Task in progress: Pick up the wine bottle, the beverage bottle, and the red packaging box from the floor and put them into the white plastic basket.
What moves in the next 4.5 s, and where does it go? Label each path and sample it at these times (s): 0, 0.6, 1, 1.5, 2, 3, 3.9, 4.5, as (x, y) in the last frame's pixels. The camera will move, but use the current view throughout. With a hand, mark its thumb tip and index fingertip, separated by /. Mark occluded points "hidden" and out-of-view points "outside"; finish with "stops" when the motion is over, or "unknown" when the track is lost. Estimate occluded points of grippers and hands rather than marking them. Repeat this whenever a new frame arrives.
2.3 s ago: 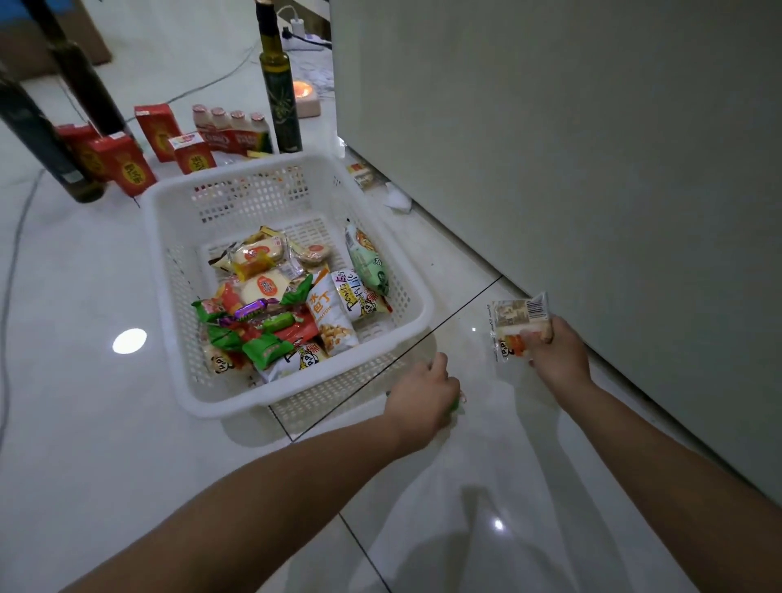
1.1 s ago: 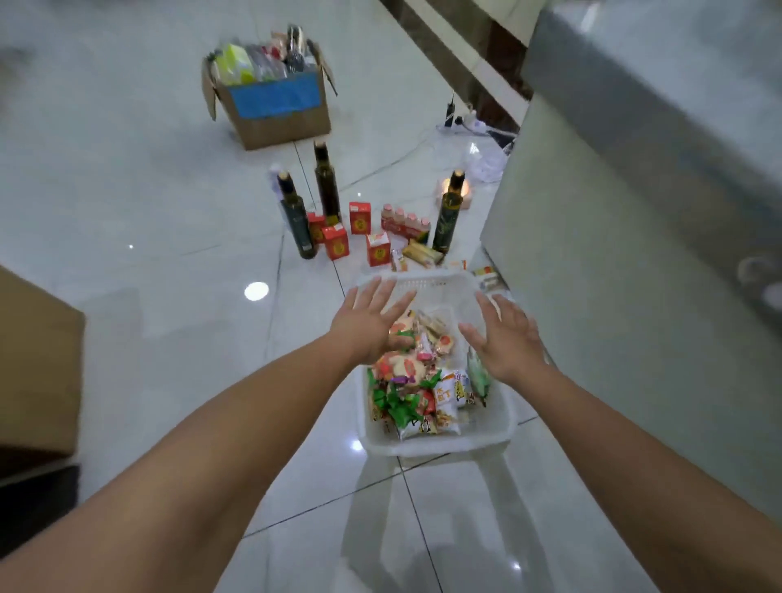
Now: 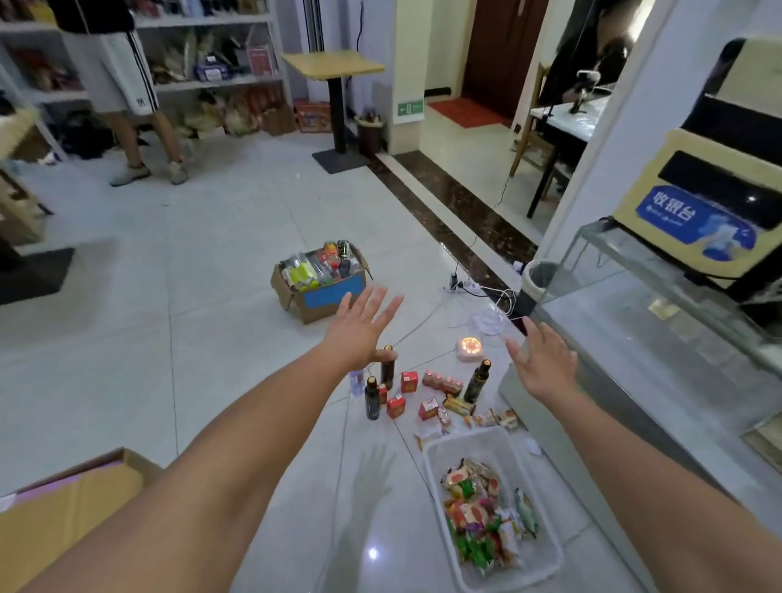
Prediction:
dark glass bottle: (387, 368) (387, 368) (387, 368) (387, 368) (387, 368) (386, 364) (459, 397) (491, 481)
dark glass bottle: (371, 399) (371, 399) (371, 399) (371, 399) (371, 399) (378, 402) (479, 482) (468, 522)
left hand: (398, 351)/(398, 291) (373, 276)/(379, 234) (372, 276)/(392, 241) (366, 349)/(389, 328) (380, 368)/(392, 351) (384, 369)/(393, 358) (467, 403)/(479, 394) (487, 498)/(510, 494)
right hand: (508, 338)/(525, 319) (464, 274)/(480, 267) (452, 302)/(470, 302) (408, 377)/(422, 371) (390, 391)/(403, 387) (362, 401)/(376, 393) (463, 454)/(469, 463) (471, 497)/(463, 500)

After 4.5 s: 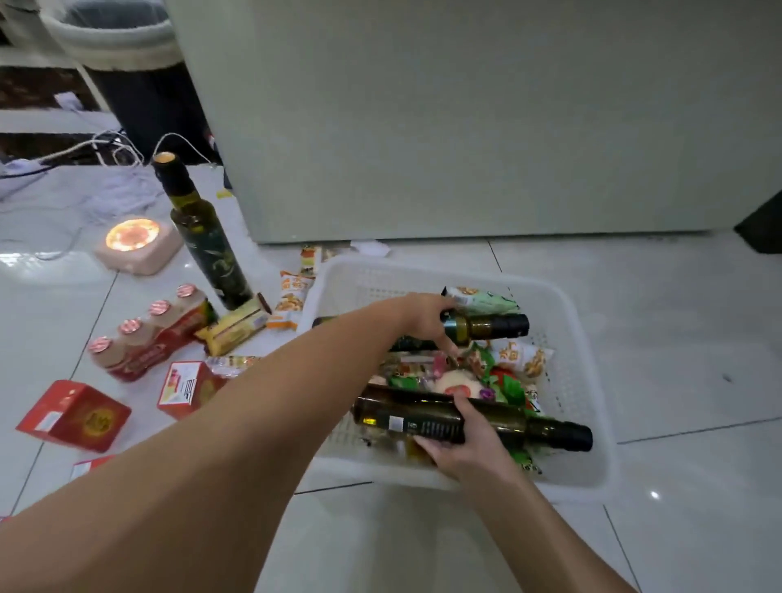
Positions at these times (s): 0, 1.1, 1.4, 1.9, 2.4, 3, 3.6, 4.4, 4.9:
dark glass bottle: (422, 330) (419, 346) stops
dark glass bottle: (462, 418) hidden hidden hidden (444, 425) stops
clear plastic water bottle: outside outside outside outside outside (423, 360) (397, 382) stops
red drink carton: (97, 498) (97, 498) (97, 498) (119, 498) (210, 329) (575, 356) (550, 306) (410, 314) (410, 314)
red drink carton: (189, 389) (189, 389) (189, 389) (189, 389) (189, 389) (189, 389) (189, 389) (189, 389) (186, 406)
left hand: (458, 352)/(459, 306) outside outside outside outside (379, 403)/(393, 358) (302, 336)/(305, 314) (178, 387)/(180, 335) (49, 569)/outside
right hand: (447, 386)/(436, 409) (74, 481)/(27, 407) (132, 524)/(45, 478) (125, 508)/(107, 474) (194, 329)/(217, 298) (578, 351)/(590, 366) (552, 300)/(572, 311) (393, 288)/(398, 293) (192, 423)/(137, 377)

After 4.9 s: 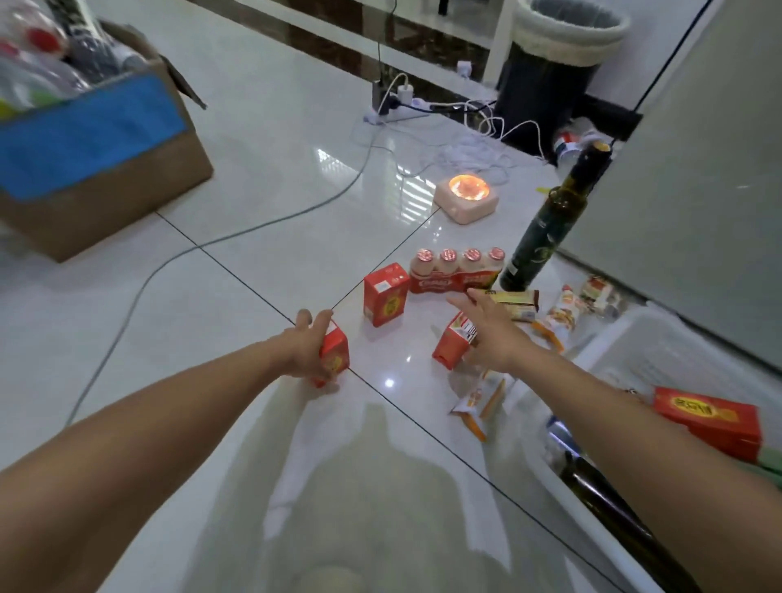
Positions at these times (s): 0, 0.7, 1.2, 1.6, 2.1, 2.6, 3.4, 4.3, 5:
red drink carton: (330, 352) (364, 341) (656, 337) (642, 374) (643, 364) stops
red drink carton: (456, 340) (511, 305) outside outside outside hidden hidden hidden hidden
red drink carton: (386, 293) (386, 293) (386, 293) (386, 293) (386, 293) (386, 293) (396, 284) (398, 288) (659, 412)
pack of yogurt drinks: (456, 270) (456, 270) (456, 270) (456, 270) (456, 270) (456, 270) (448, 271) (497, 264) outside
left hand: (333, 377)/(327, 312) (363, 336)/(356, 303) (666, 321)/(625, 304) (653, 350)/(612, 336) (585, 293)/(566, 249) (388, 276)/(367, 217) (396, 286)/(387, 263) (399, 285)/(386, 262) (691, 409)/(692, 380)
right hand: (463, 358)/(448, 296) (505, 310)/(526, 297) outside outside outside (500, 281)/(498, 241) (466, 273)/(457, 249) (519, 285)/(531, 256) outside

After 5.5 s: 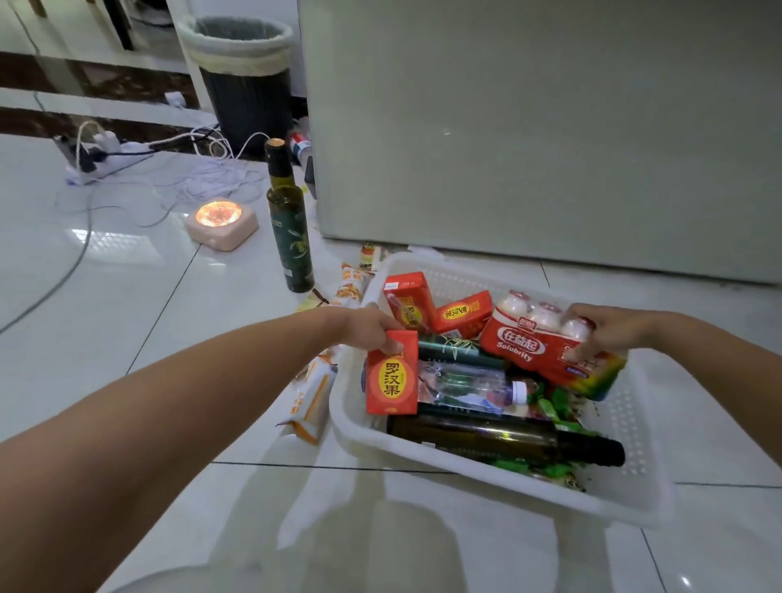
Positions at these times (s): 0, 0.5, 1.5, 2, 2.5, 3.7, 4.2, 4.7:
dark glass bottle: (290, 223) (290, 223) (286, 214) (284, 216) (299, 225) (546, 389) (510, 414) (511, 418)
yellow snack packet: (310, 301) (310, 301) (310, 301) (312, 309) (282, 317) (446, 329) (422, 341) (422, 341)
left hand: (401, 347)/(403, 340) (291, 259)/(271, 207) (307, 245)/(256, 211) (318, 324)/(295, 302) (270, 328)/(263, 314) (424, 325)/(439, 310) (427, 352)/(430, 289) outside
right hand: (568, 361)/(558, 329) (481, 261)/(487, 226) (263, 171)/(276, 146) (262, 171)/(272, 149) (285, 202)/(306, 169) (616, 379)/(612, 389) (577, 392)/(569, 432) (704, 223)/(702, 279)

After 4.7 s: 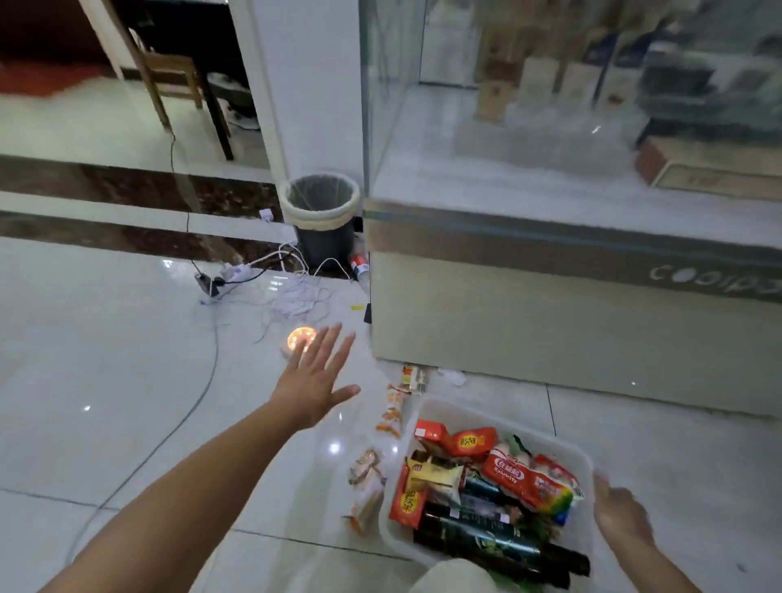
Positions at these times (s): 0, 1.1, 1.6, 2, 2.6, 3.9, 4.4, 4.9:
orange and white snack packet: (392, 410) (392, 410) (392, 410) (392, 410) (381, 406) (454, 429) (438, 446) (438, 446)
white snack packet with orange edges: (365, 501) (365, 501) (365, 501) (365, 501) (379, 503) (528, 550) (501, 496) (493, 499)
left hand: (358, 381)/(342, 326) outside (333, 269)/(384, 250) (363, 408)/(397, 384) (357, 407)/(387, 402) (437, 428)/(454, 404) (445, 411)/(466, 386) (382, 382)/(401, 361)
right hand: (596, 476)/(602, 500) outside (466, 460)/(532, 489) (359, 474)/(390, 476) (345, 490)/(378, 501) (468, 509)/(494, 551) (457, 462)/(498, 490) (352, 446)/(379, 452)

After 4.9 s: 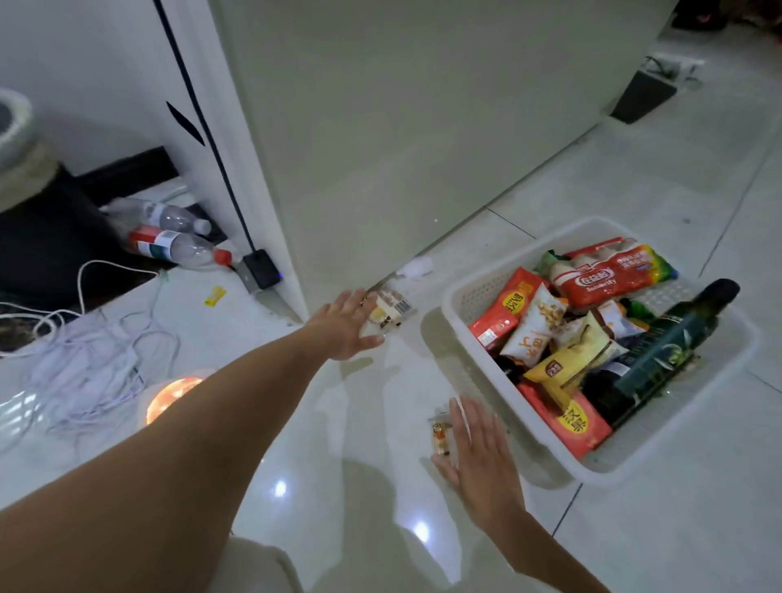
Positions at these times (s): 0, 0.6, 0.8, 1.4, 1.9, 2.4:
small narrow clear snack packet: (441, 435) (441, 435) (441, 435) (450, 429) (447, 447) (576, 369)
clear rice cracker packet: (389, 309) (389, 309) (386, 307) (376, 363) (369, 440) (475, 328)
left hand: (381, 337)/(373, 293) (403, 360)/(395, 321) (408, 361)/(400, 323) (379, 395)/(399, 348) (376, 452)/(380, 417) (469, 318)/(465, 314)
right hand: (435, 446)/(458, 414) (436, 436)/(456, 424) (437, 436)/(456, 424) (449, 454)/(469, 445) (449, 460)/(460, 434) (577, 382)/(597, 355)

